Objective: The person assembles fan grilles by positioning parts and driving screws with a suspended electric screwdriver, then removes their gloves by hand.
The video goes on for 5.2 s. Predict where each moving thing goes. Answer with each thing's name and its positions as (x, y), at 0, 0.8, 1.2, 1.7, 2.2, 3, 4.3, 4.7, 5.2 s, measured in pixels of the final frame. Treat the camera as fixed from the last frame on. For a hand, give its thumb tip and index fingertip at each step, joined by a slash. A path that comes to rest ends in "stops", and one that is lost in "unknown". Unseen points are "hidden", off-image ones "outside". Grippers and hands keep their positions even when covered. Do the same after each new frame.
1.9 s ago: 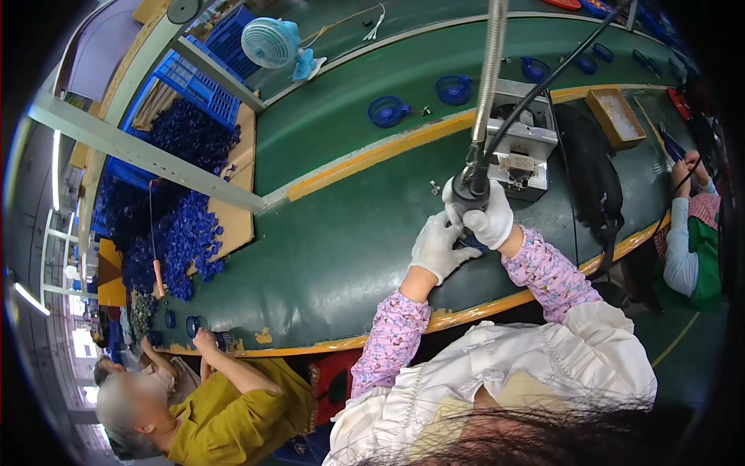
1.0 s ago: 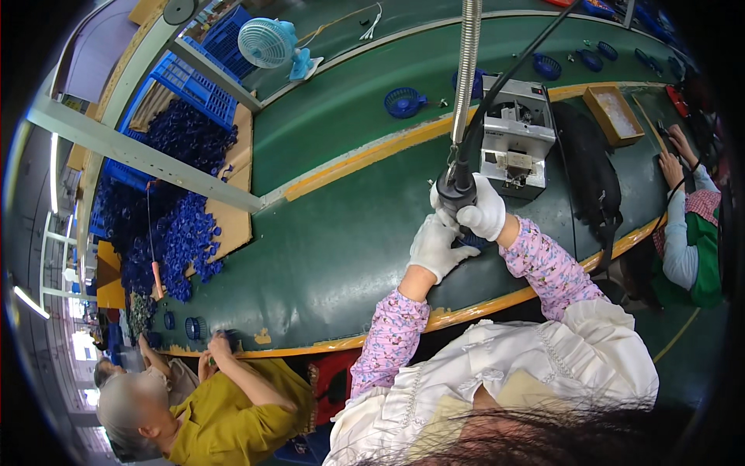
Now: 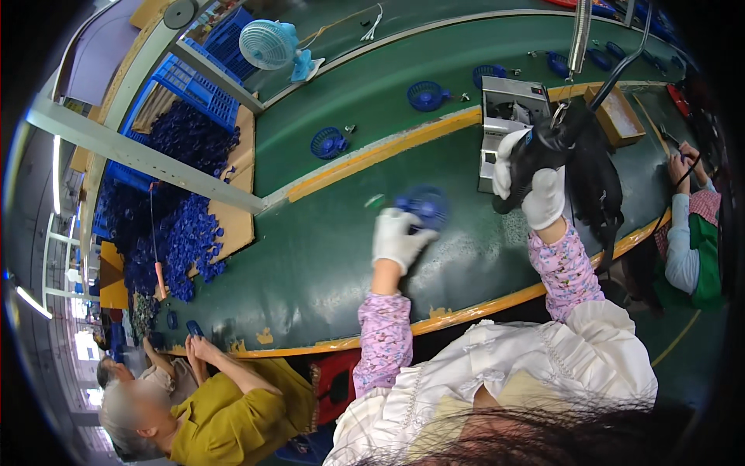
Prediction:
black electric screwdriver: (536, 158) (486, 170) (552, 130) (483, 186) (495, 175) (528, 174) (544, 170) (536, 176) (509, 187)
blue fan grille: (424, 210) (478, 224) (478, 219) (476, 231) (468, 220) (390, 108) stops
blue fan grille: hidden hidden hidden hidden hidden hidden (318, 256) (447, 215) (476, 222)
left hand: (432, 236)/(417, 228) (475, 253)/(463, 243) (475, 248)/(466, 240) (477, 249)/(466, 239) (472, 245)/(459, 235) (444, 227)/(440, 224) (312, 240)/(301, 252) (456, 234)/(433, 200) (477, 250)/(462, 211)
right hand: (548, 180)/(500, 152) (492, 188)/(460, 176) (556, 143)/(523, 115) (479, 215)/(455, 187) (505, 198)/(464, 180) (546, 193)/(502, 165) (560, 184)/(516, 155) (548, 199)/(504, 162) (512, 215)/(480, 180)

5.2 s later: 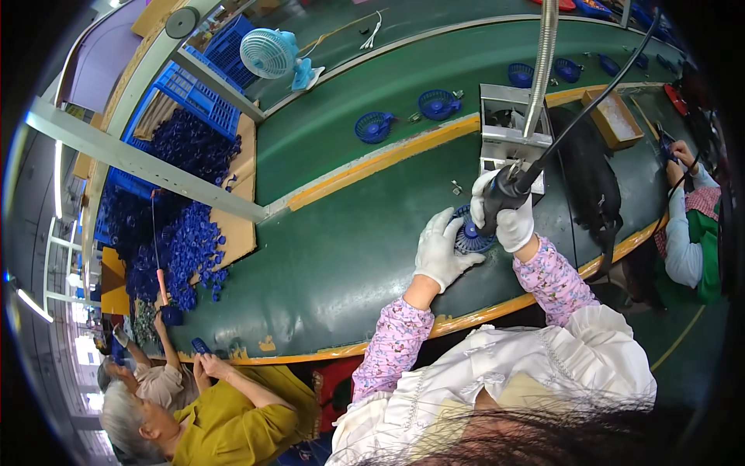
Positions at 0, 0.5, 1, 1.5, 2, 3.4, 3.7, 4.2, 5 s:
black electric screwdriver: (505, 195) (503, 185) (538, 157) (469, 199) (547, 135) (511, 182) (504, 182) (518, 176) (484, 206)
blue fan grille: (473, 231) (477, 234) (481, 232) (477, 244) (381, 160) (438, 109) stops
left hand: (476, 257)/(460, 219) (476, 261)/(462, 230) (480, 260)/(468, 247) (481, 258)/(468, 247) (432, 226)/(414, 203) (475, 264)/(467, 238) (474, 263)/(465, 241) (476, 265)/(465, 252) (477, 264)/(466, 250)
right hand: (509, 223)/(477, 188) (507, 209)/(477, 181) (539, 181)/(507, 145) (470, 224)/(449, 201) (554, 160)/(520, 124) (517, 204)/(482, 172) (508, 206)/(477, 182) (521, 199)/(490, 168) (486, 234)/(457, 205)

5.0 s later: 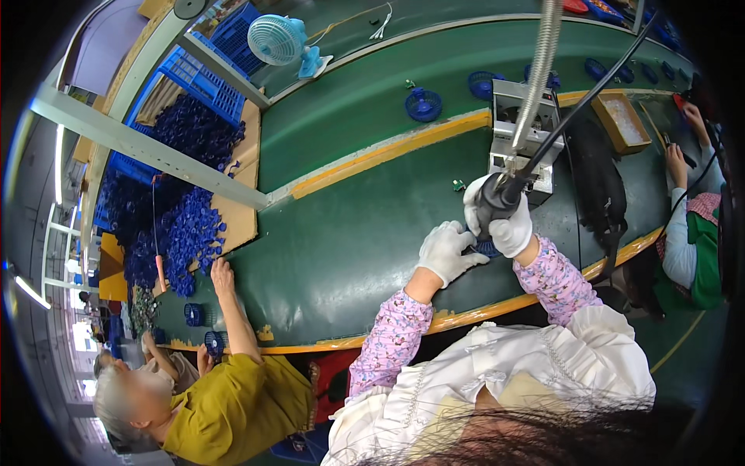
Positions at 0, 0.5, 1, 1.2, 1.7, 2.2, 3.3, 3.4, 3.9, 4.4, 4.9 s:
black electric screwdriver: (496, 202) (514, 186) (567, 150) (560, 186) (560, 240) (573, 291) (570, 235) (579, 221) (536, 175) (523, 185) (556, 134)
blue fan grille: (485, 242) (476, 227) (463, 111) stops
blue fan grille: hidden hidden hidden hidden hidden (251, 369) (356, 248) (420, 242) (508, 235) (505, 229) (502, 228)
left hand: (482, 260)/(471, 245) (476, 250)/(464, 241) (464, 231)/(460, 221) (459, 230)/(454, 224) (455, 212)/(452, 210) (444, 228)/(440, 217) (365, 241)/(353, 242) (412, 241)/(397, 236) (488, 257)/(479, 240) stops
right hand: (498, 230)/(468, 200) (520, 213)/(482, 184) (568, 170)/(539, 135) (561, 190)/(522, 163) (583, 252)/(536, 212) (549, 288)/(547, 272) (540, 248)/(543, 226) (545, 233)/(549, 212) (505, 185)/(509, 171) (492, 196)/(497, 181) (522, 138)/(529, 127)

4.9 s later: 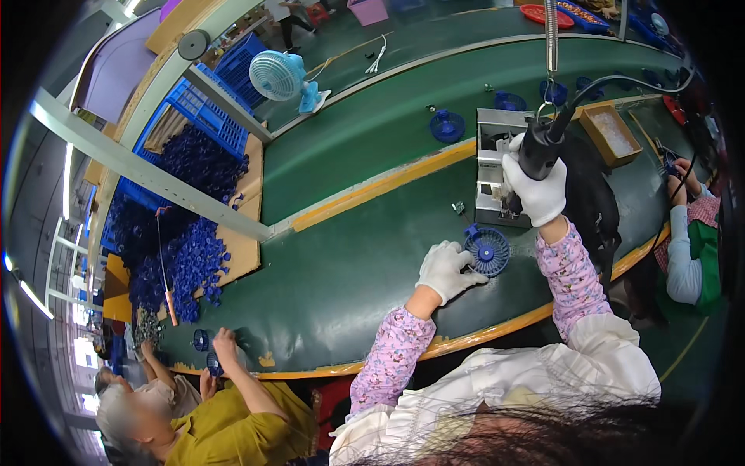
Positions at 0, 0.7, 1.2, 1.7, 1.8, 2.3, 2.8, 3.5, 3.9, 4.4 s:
black electric screwdriver: (537, 155) (505, 198) (527, 168) (482, 215) (477, 218) (477, 220) (507, 200) (510, 201) (539, 179) (510, 160)
blue fan grille: (487, 252) (483, 255) (483, 257) (472, 267) (472, 269) (484, 275) (489, 260) (487, 255) (405, 235) (345, 168)
blue fan grille: hidden hidden (297, 295) (297, 295) (297, 295) (297, 295) (297, 295) (297, 295) (297, 295) (335, 245)
left hand: (482, 280)/(470, 267) (482, 277)/(470, 265) (482, 279)/(469, 267) (484, 274)/(472, 263) (484, 276)/(472, 260) (484, 274)/(475, 253) (482, 279)/(468, 266) (482, 279)/(468, 265) (421, 252)/(407, 244) (351, 255)/(342, 258)
right hand: (503, 163)/(509, 151) (473, 212)/(477, 195) (491, 178)/(499, 160) (455, 231)/(460, 217) (451, 235)/(455, 217) (453, 235)/(457, 222) (476, 216)/(484, 199) (478, 216)/(483, 202) (500, 189)/(505, 173) (480, 175)/(489, 161)

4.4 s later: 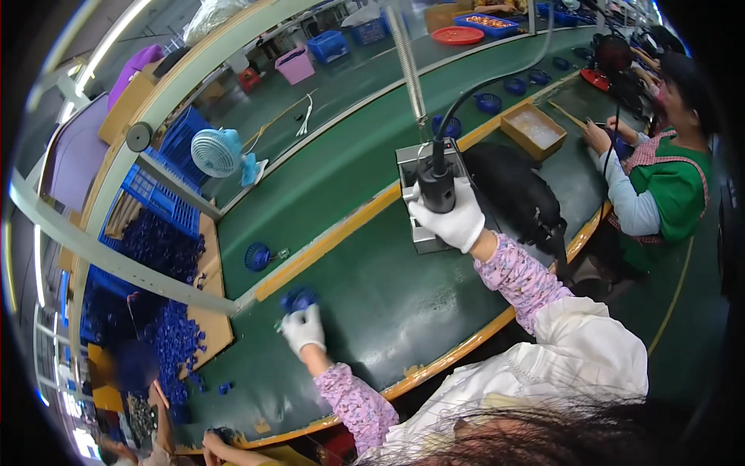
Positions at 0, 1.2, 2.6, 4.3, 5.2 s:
black electric screwdriver: (436, 188) (427, 225) (417, 244) (460, 164) (450, 214)
blue fan grille: (299, 303) (438, 282) (428, 293) (289, 233) (289, 233)
blue fan grille: hidden (303, 338) (303, 338) (305, 333) (437, 277)
left hand: (317, 310)/(310, 314) (435, 306)/(417, 297) (439, 305)/(426, 292) (305, 336)/(288, 338) (442, 302)/(429, 292)
right hand: (412, 209)/(418, 194) (407, 249)/(410, 228) (396, 268)/(397, 248) (429, 184)/(433, 171) (419, 241)/(421, 223)

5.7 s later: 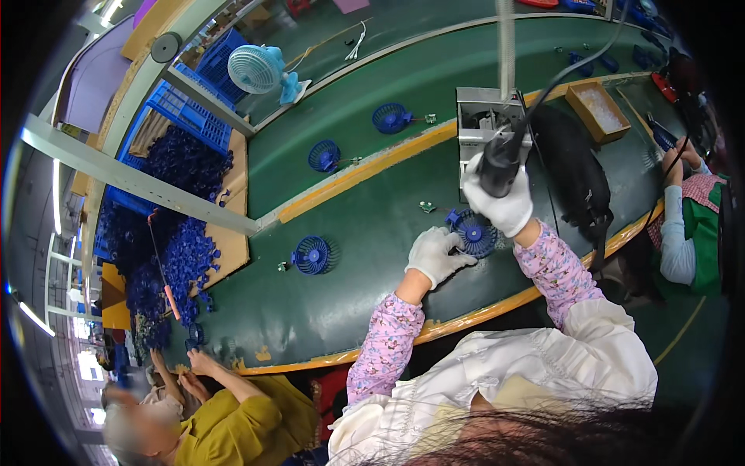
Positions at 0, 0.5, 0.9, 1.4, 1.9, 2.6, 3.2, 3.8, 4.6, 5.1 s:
black electric screwdriver: (498, 167) (513, 155) (474, 197) (537, 140) (519, 146) (482, 179) (521, 142) (459, 200) (517, 142) (491, 173)
blue fan grille: (475, 234) (471, 235) (463, 246) (318, 206) (261, 187) stops
blue fan grille: (312, 255) (312, 255) (312, 255) (370, 240) (429, 224) (465, 235) (462, 236) (459, 247) (336, 154) (336, 154)
blue fan grille: hidden hidden hidden hidden hidden hidden (258, 317) (258, 317) (327, 223) (458, 232)
left hand: (471, 259)/(458, 249) (473, 260)/(460, 249) (476, 256)/(464, 245) (339, 230)/(326, 233) (438, 248)/(424, 236) (466, 261)/(452, 247) (465, 262)/(453, 247) (465, 260)/(454, 246) (355, 233)/(343, 236) (461, 257)/(450, 244)
right hand: (466, 184)/(471, 170) (474, 170)/(477, 154) (446, 217)/(448, 202) (497, 147)/(501, 129) (481, 162)/(482, 142) (452, 202)/(453, 187) (479, 159)/(483, 146) (436, 226)/(435, 210) (478, 159)/(482, 146) (454, 190)/(460, 176)

